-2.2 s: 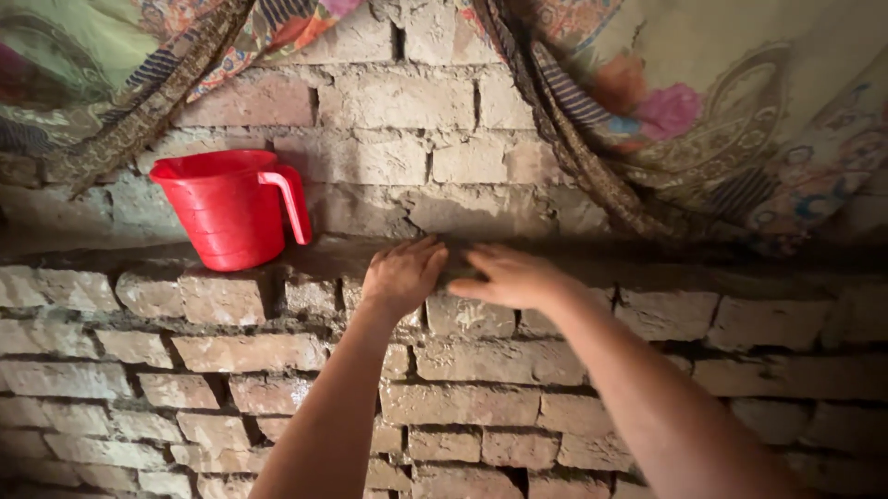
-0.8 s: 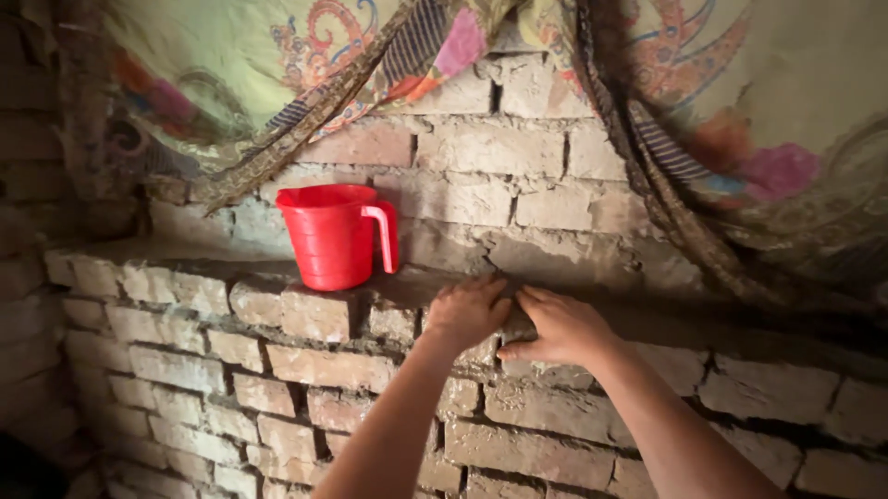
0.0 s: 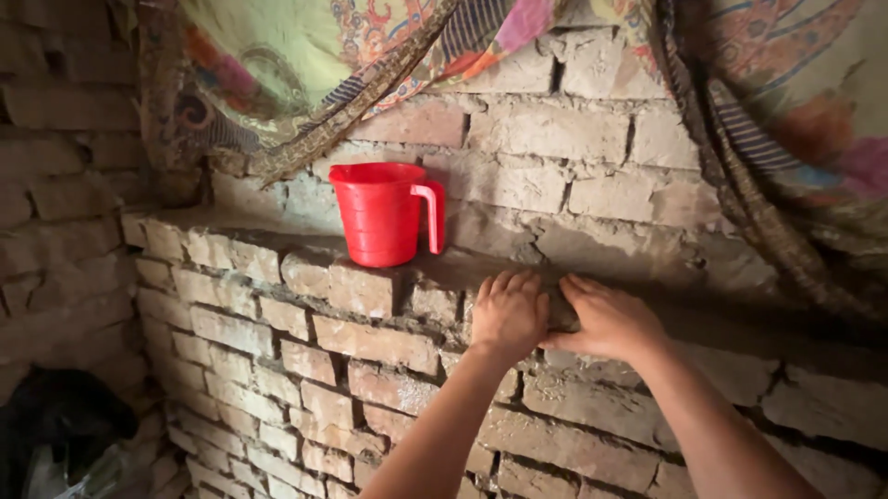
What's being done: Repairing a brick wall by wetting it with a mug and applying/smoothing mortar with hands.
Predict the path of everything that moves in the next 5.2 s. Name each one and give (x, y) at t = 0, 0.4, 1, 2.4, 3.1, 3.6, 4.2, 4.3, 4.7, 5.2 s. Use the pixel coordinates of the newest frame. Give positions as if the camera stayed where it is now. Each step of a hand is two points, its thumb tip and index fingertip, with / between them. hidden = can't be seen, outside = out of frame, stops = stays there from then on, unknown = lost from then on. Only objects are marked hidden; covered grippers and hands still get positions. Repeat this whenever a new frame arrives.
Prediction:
left hand: (541, 296)/(532, 277) (523, 280)/(497, 259) (534, 296)/(531, 287) (491, 277)/(464, 255) (535, 297)/(522, 280) (525, 299)/(509, 275) (522, 300)/(509, 277) (519, 299)/(507, 276) (530, 300)/(510, 282) (637, 345)/(635, 306)
right hand: (543, 352)/(569, 277) (538, 351)/(569, 282) (542, 350)/(574, 282) (524, 350)/(553, 291) (552, 349)/(572, 289) (633, 371)/(679, 308) (522, 364)/(564, 296) (528, 364)/(559, 296) (587, 373)/(608, 315) (646, 365)/(663, 323)

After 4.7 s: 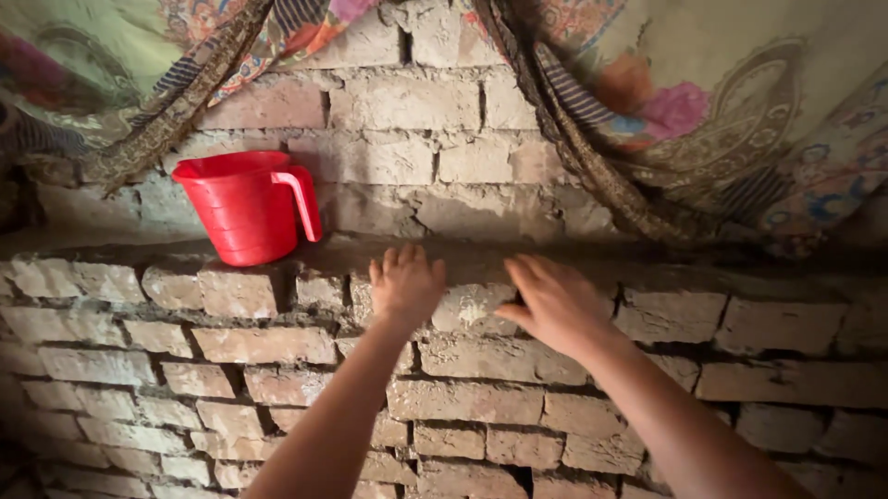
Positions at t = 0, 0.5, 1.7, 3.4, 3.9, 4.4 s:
red plastic mug: (241, 208) (241, 208) (241, 208) outside outside hidden
left hand: (440, 260)/(421, 246) (534, 284)/(530, 250) (468, 280)/(457, 236) outside unknown
right hand: (497, 317)/(510, 262) (545, 300)/(554, 262) (457, 290)/(471, 240) (29, 342)/outside unknown

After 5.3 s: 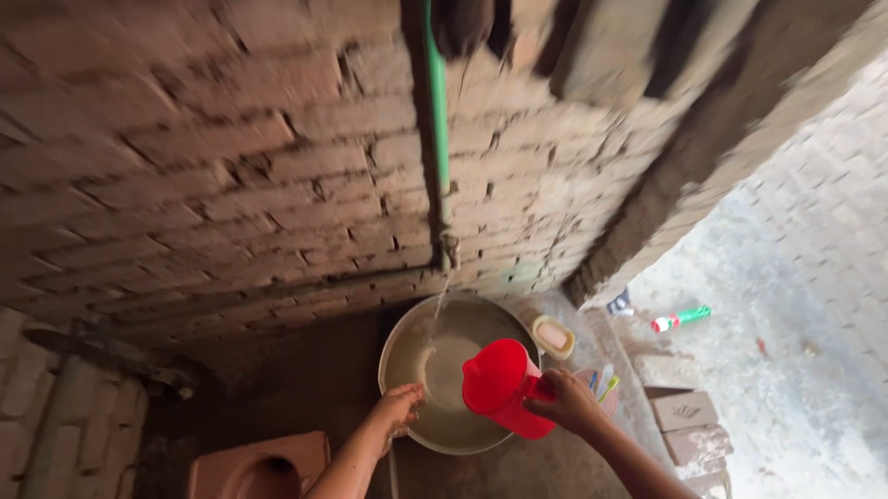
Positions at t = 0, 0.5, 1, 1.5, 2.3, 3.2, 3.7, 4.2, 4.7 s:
red plastic mug: (508, 388) (488, 342) (483, 323) (496, 322) (488, 354) (505, 373) (556, 411) outside outside
left hand: (420, 393)/(423, 387) (441, 364)/(441, 363) (465, 334)/(457, 325) (472, 337)/(463, 328) (464, 357)/(467, 352) (472, 375)/(467, 356) (516, 391)/(510, 371) outside outside
right hand: (526, 404)/(545, 386) (494, 364)/(507, 358) (493, 356)/(498, 344) (507, 350)/(506, 325) (504, 361)/(499, 366) (553, 399)/(536, 396) (584, 490)/(588, 473) outside outside

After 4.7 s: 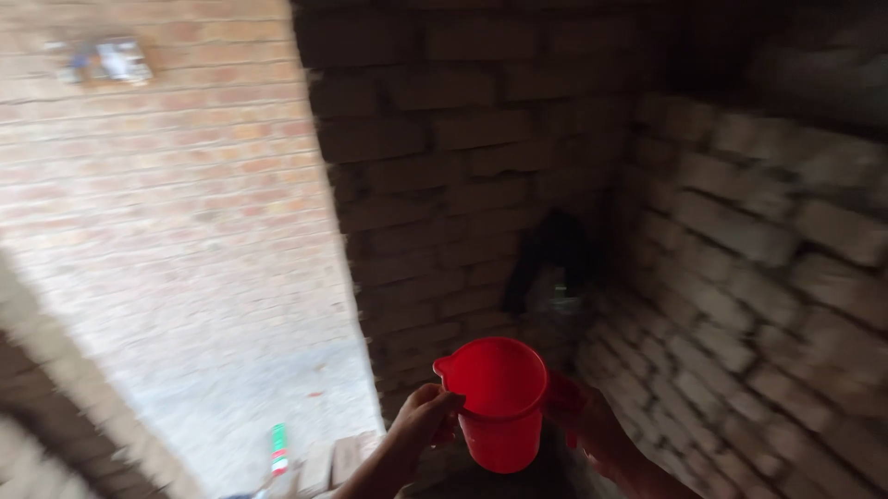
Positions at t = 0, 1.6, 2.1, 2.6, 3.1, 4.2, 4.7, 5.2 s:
red plastic mug: (497, 402) hidden hidden hidden hidden hidden outside outside
left hand: (457, 394)/(453, 404) outside unknown

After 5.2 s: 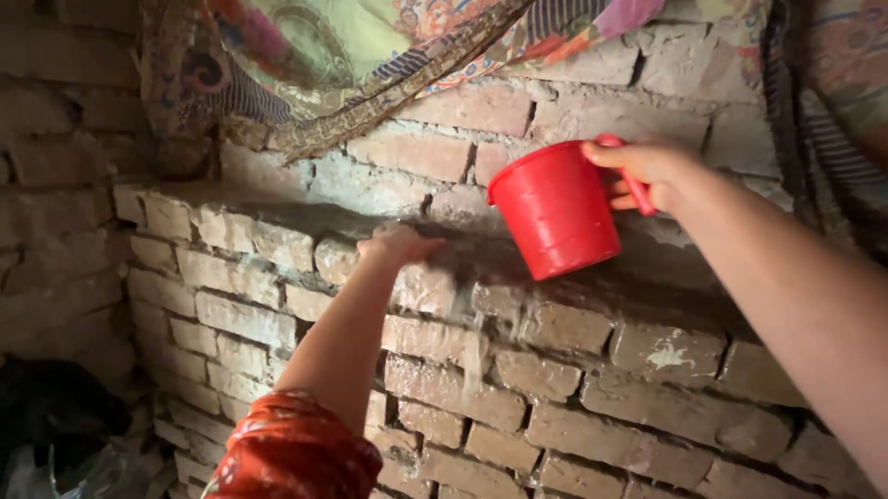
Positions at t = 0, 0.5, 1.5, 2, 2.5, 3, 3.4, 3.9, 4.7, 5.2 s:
red plastic mug: (555, 208) (643, 227) (674, 240) (694, 221) (780, 249) (730, 260) (665, 230) (776, 266) outside outside
left hand: (447, 244)/(409, 229) (523, 257)/(481, 235) (613, 302)/(607, 275) (461, 248)/(446, 236) (666, 299)/(618, 277) (678, 325)/(674, 300) (539, 285)/(533, 260) (516, 266)/(480, 248) (886, 357)/(815, 321) (841, 340)/(797, 318)
right hand: (583, 152)/(587, 160) (695, 165)/(690, 170) (686, 169)/(695, 173) (736, 153)/(733, 157) (832, 174)/(835, 174) (709, 186)/(742, 192) (714, 167)/(723, 181) (758, 203)/(789, 180) outside outside

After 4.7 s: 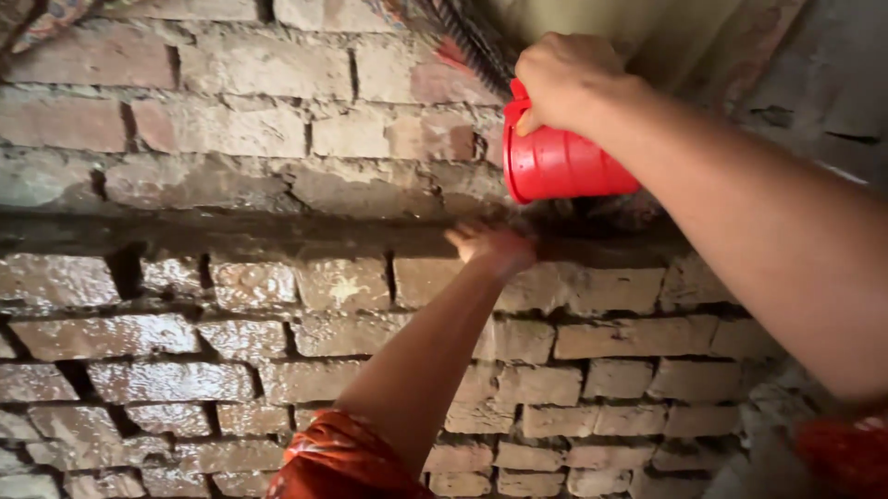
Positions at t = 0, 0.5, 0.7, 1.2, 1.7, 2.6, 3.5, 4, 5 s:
red plastic mug: (572, 157) (588, 145) (565, 150) (487, 161) (393, 167) (76, 332) outside outside hidden
left hand: (539, 240)/(505, 221) (511, 234)/(493, 222) (541, 245)/(521, 223) (453, 249)/(445, 231) (257, 239)/(248, 217) outside outside outside unknown
right hand: (526, 141)/(543, 95) (548, 141)/(557, 87) (527, 147)/(537, 91) (455, 159)/(462, 109) (360, 170)/(367, 119) (59, 333)/(80, 301) outside outside unknown

